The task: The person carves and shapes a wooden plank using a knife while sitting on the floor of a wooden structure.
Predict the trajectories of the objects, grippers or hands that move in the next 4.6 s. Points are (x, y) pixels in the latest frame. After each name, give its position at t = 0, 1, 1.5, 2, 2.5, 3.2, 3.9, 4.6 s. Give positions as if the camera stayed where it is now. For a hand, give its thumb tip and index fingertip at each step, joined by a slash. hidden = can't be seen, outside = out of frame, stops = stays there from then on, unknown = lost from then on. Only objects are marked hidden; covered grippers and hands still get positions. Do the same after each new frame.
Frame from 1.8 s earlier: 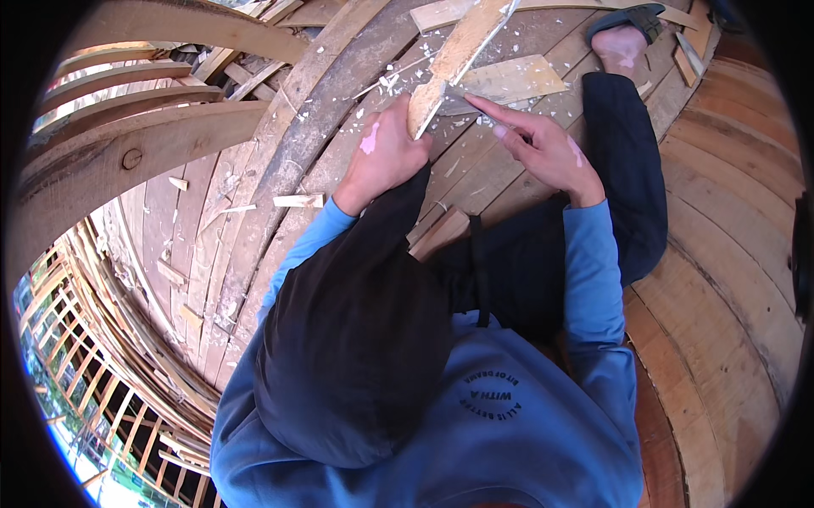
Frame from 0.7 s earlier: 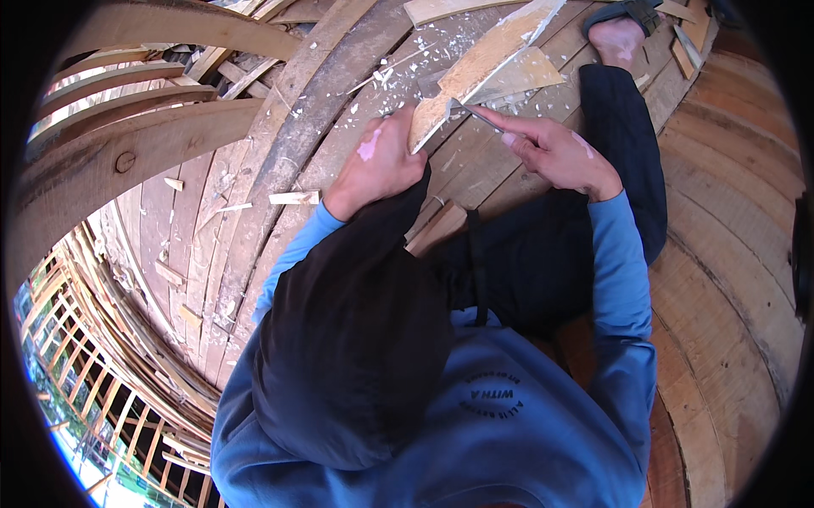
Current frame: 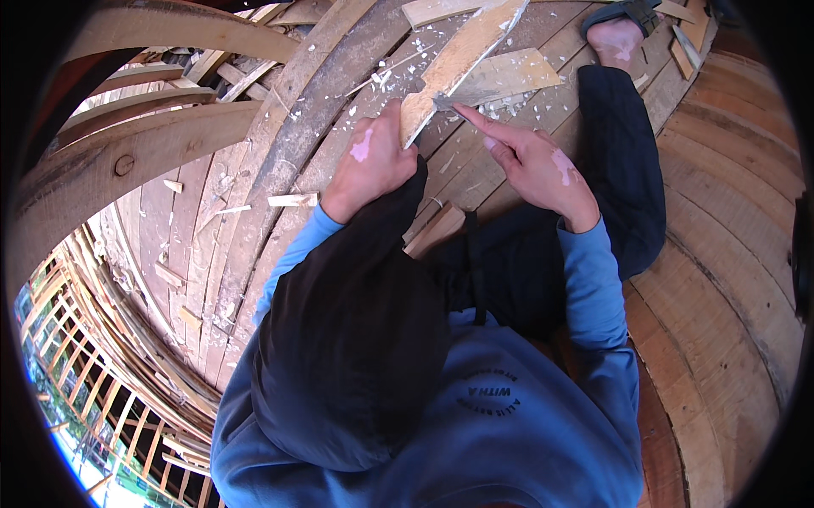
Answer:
pointed notched wooden plank: (449, 69) (413, 50) (392, 37) (404, 49) (405, 48) (405, 45) (421, 59) (403, 52)
small curved carving knife: (460, 110) (430, 102) (419, 77) (432, 93) (427, 86) (423, 80) (445, 83) (473, 96)
left hand: (410, 142)/(397, 121) (410, 121)/(402, 105) (401, 122)/(397, 111) (407, 122)/(399, 102) (410, 120)/(401, 101) (408, 121)/(400, 104) (436, 113)/(409, 104) (429, 108)/(404, 94)
right hand: (493, 138)/(464, 102) (478, 149)/(445, 100) (455, 135)/(434, 75) (481, 147)/(447, 89) (460, 137)/(441, 79) (447, 126)/(437, 78) (457, 113)/(452, 66) (471, 129)/(466, 93)

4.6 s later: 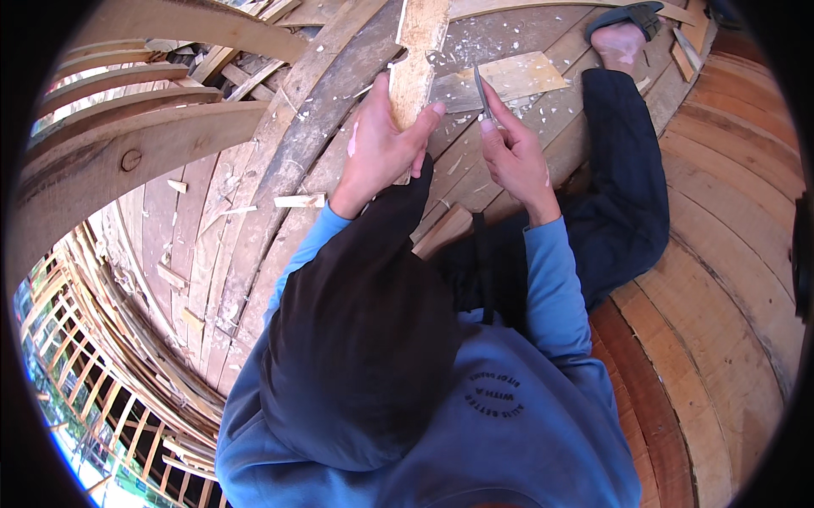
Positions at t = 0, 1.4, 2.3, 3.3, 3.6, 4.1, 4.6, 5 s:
pointed notched wooden plank: (417, 53) (393, 50) (406, 52) (415, 54) (420, 59) (405, 58) (436, 58) (455, 68)
small curved carving knife: (483, 98) (427, 96) (434, 90) (443, 95) (443, 90) (433, 87) (475, 112) (479, 109)
left hand: (442, 109)/(417, 95) (408, 120)/(405, 91) (417, 124)/(415, 97) (418, 123)/(416, 104) (420, 124)/(414, 112) (428, 108)/(408, 104) (436, 113)/(399, 105) (450, 125)/(408, 112)
right hand: (482, 130)/(476, 95) (487, 144)/(447, 87) (486, 133)/(448, 79) (485, 134)/(454, 83) (475, 131)/(454, 82) (456, 118)/(446, 73) (487, 134)/(476, 110) (490, 127)/(491, 120)

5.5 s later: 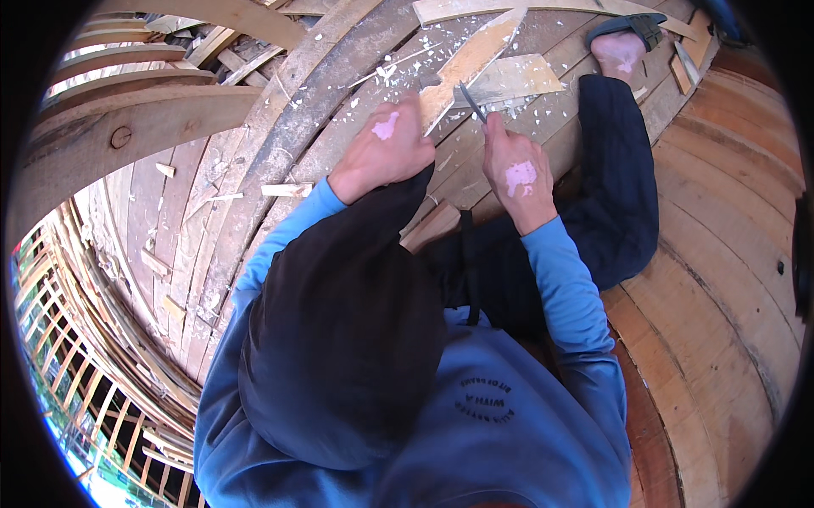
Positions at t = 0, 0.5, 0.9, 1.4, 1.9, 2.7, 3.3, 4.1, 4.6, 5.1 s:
pointed notched wooden plank: (458, 74) (466, 89) (463, 97) (458, 83) (455, 85) (448, 82) (403, 50) (475, 59) (485, 69) (490, 72)
small curved carving knife: (476, 108) (477, 124) (475, 132) (473, 119) (468, 122) (506, 111) (473, 121) hidden hidden hidden
left hand: (425, 139)/(407, 98) (426, 149)/(414, 125) (419, 155)/(410, 116) (420, 148)/(407, 120) (413, 153)/(403, 107) (428, 135)/(393, 105) (421, 110)/(384, 97) (458, 115)/(434, 83) (467, 128)/(452, 91) (469, 130)/(455, 98)
right hand: (490, 136)/(494, 129) (486, 145)/(496, 143) (488, 148)/(489, 139) (486, 135)/(490, 129) (483, 145)/(492, 145) (505, 129)/(512, 114) (479, 165)/(480, 122) (492, 77)/(467, 75) (486, 78)/(477, 73) (488, 85)/(482, 81)

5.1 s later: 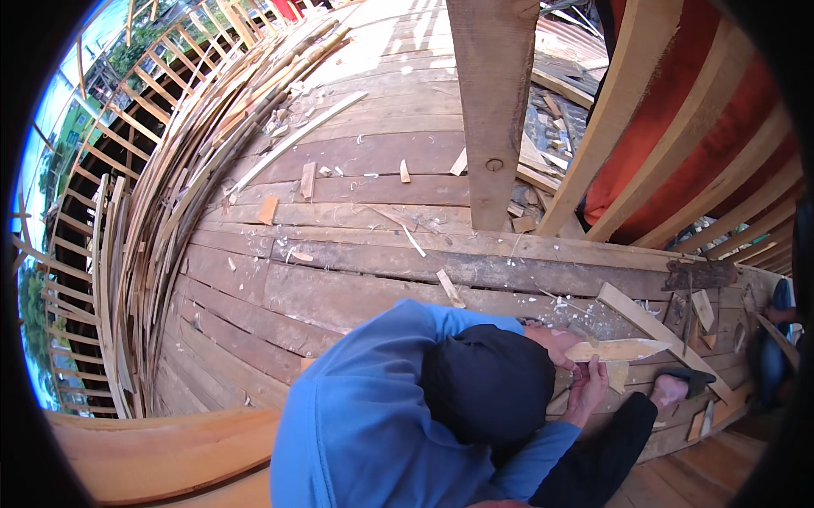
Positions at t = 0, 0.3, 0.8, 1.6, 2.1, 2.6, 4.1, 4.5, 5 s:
pointed notched wooden plank: (605, 351) (609, 342) (614, 329) (615, 325) (614, 325) (611, 320) (600, 316) stops
small curved carving knife: hidden hidden hidden hidden hidden hidden (578, 372) (577, 375) (610, 376)
left hand: (573, 369)/(579, 349) (570, 362)/(584, 336) (564, 357)/(579, 336) (563, 351)/(582, 326) (578, 336)/(574, 327) (578, 332)/(572, 327) (576, 340)/(578, 328) (579, 340)/(581, 333) (578, 337)/(580, 335)
right hand: (597, 356)/(595, 352) (598, 351)/(593, 348) (597, 344)/(598, 340) (603, 339)/(596, 335) (600, 327)/(595, 319) (594, 347)/(595, 339) (571, 376)/(582, 384) (564, 384)/(569, 389) (595, 383)/(589, 380)

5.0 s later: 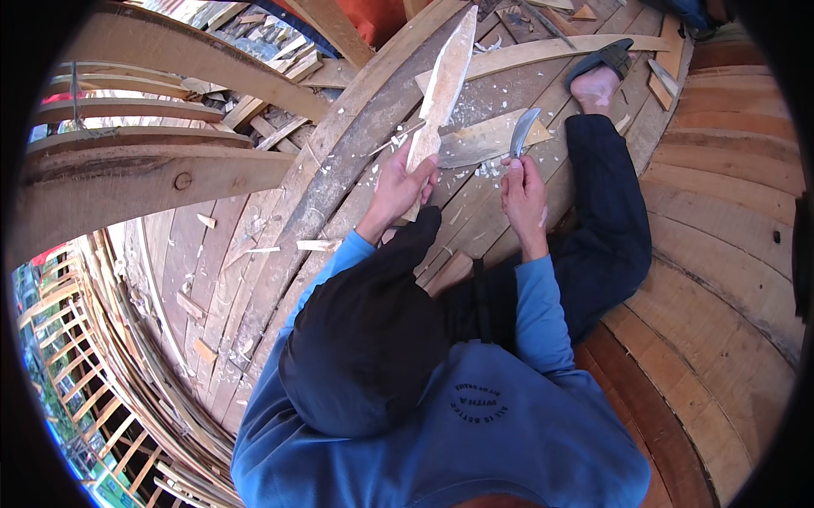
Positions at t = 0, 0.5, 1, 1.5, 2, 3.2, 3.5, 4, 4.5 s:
pointed notched wooden plank: (434, 114) (429, 114) (430, 110) (428, 120) (427, 118) (442, 99) (459, 25) hidden outside
small curved carving knife: (518, 144) (481, 153) (453, 148) (448, 144) (469, 154) (531, 162) (515, 167) (480, 172) (486, 166)
left hand: (436, 157)/(439, 151) (435, 161)/(439, 161) (427, 152)/(412, 151) (443, 167)/(434, 155) (439, 163)/(430, 150) (412, 155)/(420, 120) (399, 11)/outside unknown
right hand: (511, 165)/(504, 167) (485, 184)/(481, 139) (473, 183)/(461, 143) (465, 175)/(453, 140) (479, 180)/(470, 147) (517, 175)/(523, 154) (506, 179)/(512, 163) (482, 183)/(486, 163) (480, 180)/(482, 163)

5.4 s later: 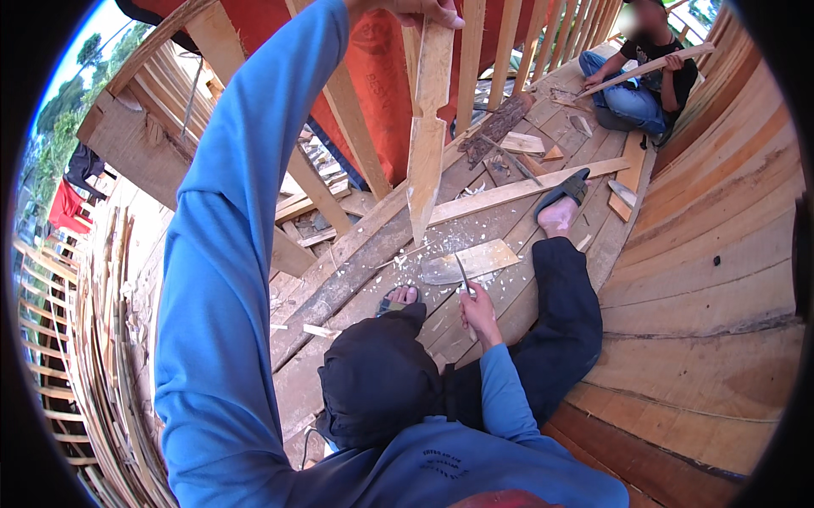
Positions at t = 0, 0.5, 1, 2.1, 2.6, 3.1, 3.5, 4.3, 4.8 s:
pointed notched wooden plank: (429, 122) (424, 130) (423, 134) (441, 188) (434, 215) (436, 214) (436, 217) (437, 223) (431, 188)
small curved carving knife: (467, 283) (465, 283) hidden (485, 272) (476, 275) (477, 276) (475, 276) (472, 277) (487, 278)
left hand: (462, 26)/(446, 25) (462, 36)/(444, 35) (460, 38)/(444, 37) (453, 80)/(439, 85) (447, 116)/(432, 125) (447, 120)/(433, 131) (449, 122)/(436, 132) (444, 136)/(445, 139) (440, 134)/(446, 135)

